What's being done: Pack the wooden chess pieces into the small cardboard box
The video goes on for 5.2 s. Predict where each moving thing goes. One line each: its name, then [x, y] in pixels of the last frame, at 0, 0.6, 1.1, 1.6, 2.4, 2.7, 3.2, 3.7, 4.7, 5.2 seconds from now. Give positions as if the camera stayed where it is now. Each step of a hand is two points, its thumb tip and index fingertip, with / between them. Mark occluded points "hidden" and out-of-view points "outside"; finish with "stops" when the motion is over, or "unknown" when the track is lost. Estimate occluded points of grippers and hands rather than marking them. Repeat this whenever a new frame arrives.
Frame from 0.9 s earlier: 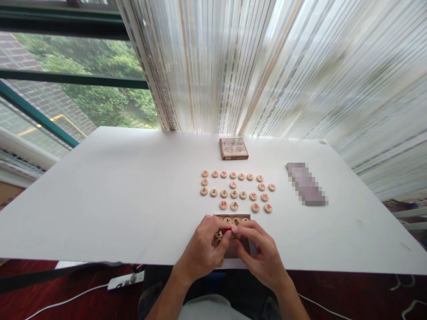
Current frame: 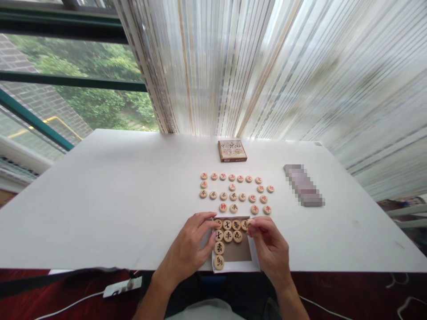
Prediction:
round wooden chess piece with black cannon character: [250, 224] [252, 218] [249, 218] [250, 218] [225, 247] stops
left hand: [212, 233]/[221, 226] [208, 228]/[217, 221] [212, 244]/[220, 232] [212, 246]/[221, 239] [212, 244]/[218, 240] [213, 243]/[218, 239] [214, 244]/[219, 237] [213, 243]/[219, 238] [213, 243]/[220, 233] [213, 242]/[220, 233]
right hand: [253, 227]/[250, 225] [249, 225]/[252, 214] [254, 224]/[250, 220] [252, 224]/[252, 217] [228, 255]/[222, 254] [228, 254]/[221, 255] [238, 250]/[231, 250] [239, 246]/[231, 245] [245, 235]/[239, 233] [244, 232]/[238, 233]

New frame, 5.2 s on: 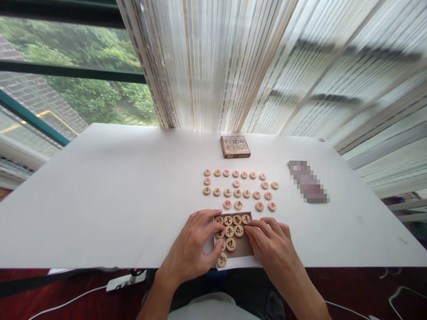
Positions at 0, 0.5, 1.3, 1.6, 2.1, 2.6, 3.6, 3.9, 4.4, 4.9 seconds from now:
round wooden chess piece with black soldier character: [246, 194] [246, 194] [246, 194] [246, 194] [246, 194] [246, 194] [247, 193] [247, 193] [252, 179] [253, 178]
left hand: [218, 239]/[225, 231] [217, 232]/[223, 224] [213, 243]/[224, 222] [211, 249]/[225, 227] [218, 218]/[226, 214] [243, 148]/[241, 149] [234, 186]/[234, 184] [238, 187]/[240, 185] [257, 178]/[252, 176] [257, 179]/[256, 174]
right hand: [250, 229]/[244, 230] [257, 235]/[251, 227] [250, 246]/[242, 247] [249, 245]/[243, 248] [260, 235]/[253, 236] [263, 167]/[258, 167] [250, 194]/[249, 193] [251, 193]/[249, 193] [257, 184]/[256, 177] [257, 182]/[257, 172]

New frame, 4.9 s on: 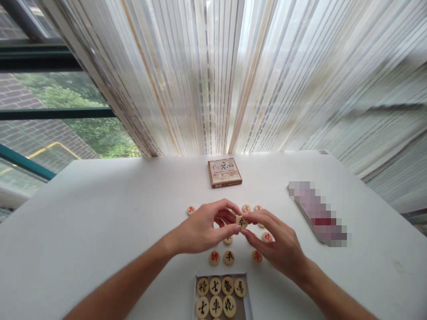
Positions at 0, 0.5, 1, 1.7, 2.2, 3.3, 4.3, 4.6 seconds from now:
left hand: [244, 229]/[244, 219] [243, 230]/[245, 219] [246, 239]/[249, 227] [244, 240]/[247, 228] [243, 233]/[247, 220] [244, 224]/[245, 225] [245, 234]/[246, 221] [246, 240]/[250, 230]
right hand: [246, 228]/[244, 218] [248, 228]/[245, 218] [247, 231]/[250, 227] [251, 226]/[249, 227] [250, 230]/[246, 220] [245, 232]/[243, 225] [248, 229]/[246, 220] [246, 231]/[250, 228]

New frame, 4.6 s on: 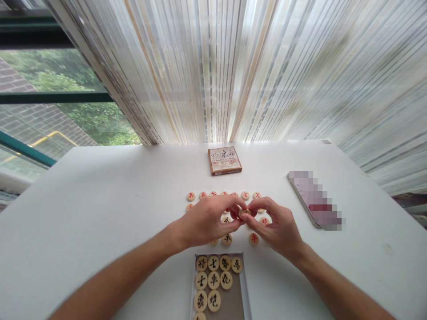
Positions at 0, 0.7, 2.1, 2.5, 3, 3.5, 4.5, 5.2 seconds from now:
round wooden chess piece with black soldier character: [244, 212] [241, 206] [243, 206] [244, 206] [239, 207] [232, 239] [238, 301] [242, 282]
left hand: [244, 222]/[248, 214] [242, 217]/[244, 205] [239, 204]/[244, 201] [242, 211]/[244, 202] [246, 213]/[240, 208] [235, 247]/[240, 242] [237, 310]/[232, 303] [245, 297]/[239, 290]
right hand: [244, 214]/[248, 211] [250, 212]/[245, 204] [246, 213]/[245, 204] [246, 212]/[245, 204] [246, 217]/[242, 207] [247, 218]/[242, 213] [240, 267]/[242, 261] [245, 251]/[247, 258]

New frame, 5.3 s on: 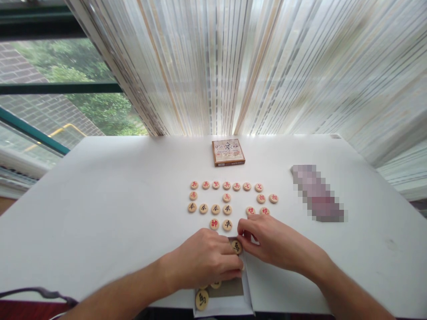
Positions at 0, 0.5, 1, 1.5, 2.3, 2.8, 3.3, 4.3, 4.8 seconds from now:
round wooden chess piece with black soldier character: [191, 207] [191, 207] [191, 207] [191, 207] [191, 207] [191, 207] [190, 209] [212, 238] [242, 245]
left hand: [242, 273]/[237, 268] [244, 272]/[241, 265] [245, 269]/[233, 264] [215, 226]/[208, 227] [195, 252]/[200, 248] [193, 242]/[197, 235] [187, 221]/[196, 208] [212, 245]/[211, 235] [205, 262]/[206, 249]
right hand: [245, 236]/[246, 243] [245, 236]/[248, 243] [246, 235]/[249, 242] [239, 244]/[244, 244] [236, 215]/[229, 213] [232, 214]/[228, 212] [235, 215]/[229, 213] [228, 226]/[224, 223] [248, 249]/[242, 242]

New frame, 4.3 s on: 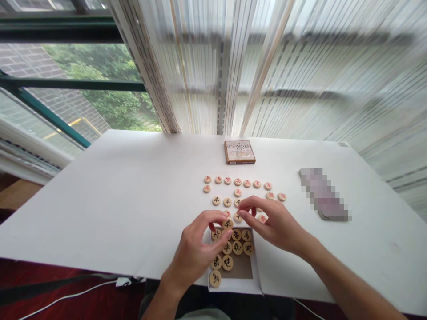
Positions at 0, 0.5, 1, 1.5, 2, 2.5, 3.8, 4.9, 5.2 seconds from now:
round wooden chess piece with black soldier character: [228, 224] [253, 233] [258, 235] [239, 241] [235, 245] [236, 245] [236, 245] [234, 246] [231, 245]
left hand: [227, 230]/[227, 220] [219, 246]/[221, 234] [211, 235]/[219, 231] [232, 251]/[235, 237] [233, 253]/[236, 238] [232, 252]/[237, 238] [231, 253]/[237, 238] [230, 246]/[234, 242] [224, 243]/[234, 237]
right hand: [242, 214]/[239, 212] [260, 236]/[254, 230] [262, 242]/[259, 233] [244, 246]/[243, 239] [243, 249]/[239, 242] [242, 248]/[239, 241] [242, 253]/[238, 241] [238, 256]/[230, 246] [239, 253]/[234, 243]

